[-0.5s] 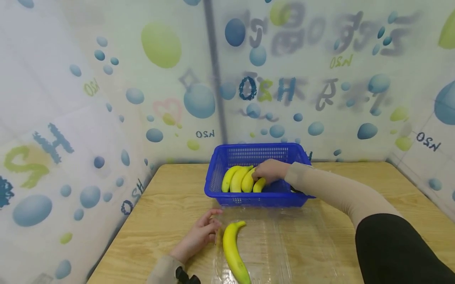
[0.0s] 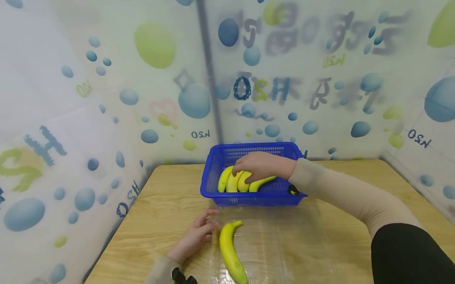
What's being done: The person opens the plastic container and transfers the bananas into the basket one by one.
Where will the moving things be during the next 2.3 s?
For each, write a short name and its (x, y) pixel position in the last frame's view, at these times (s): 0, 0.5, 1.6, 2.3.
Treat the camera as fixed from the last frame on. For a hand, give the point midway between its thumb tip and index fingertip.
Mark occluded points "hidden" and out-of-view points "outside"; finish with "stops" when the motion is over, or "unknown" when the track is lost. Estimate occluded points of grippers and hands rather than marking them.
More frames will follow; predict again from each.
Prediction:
right hand: (236, 183) (223, 251) unknown

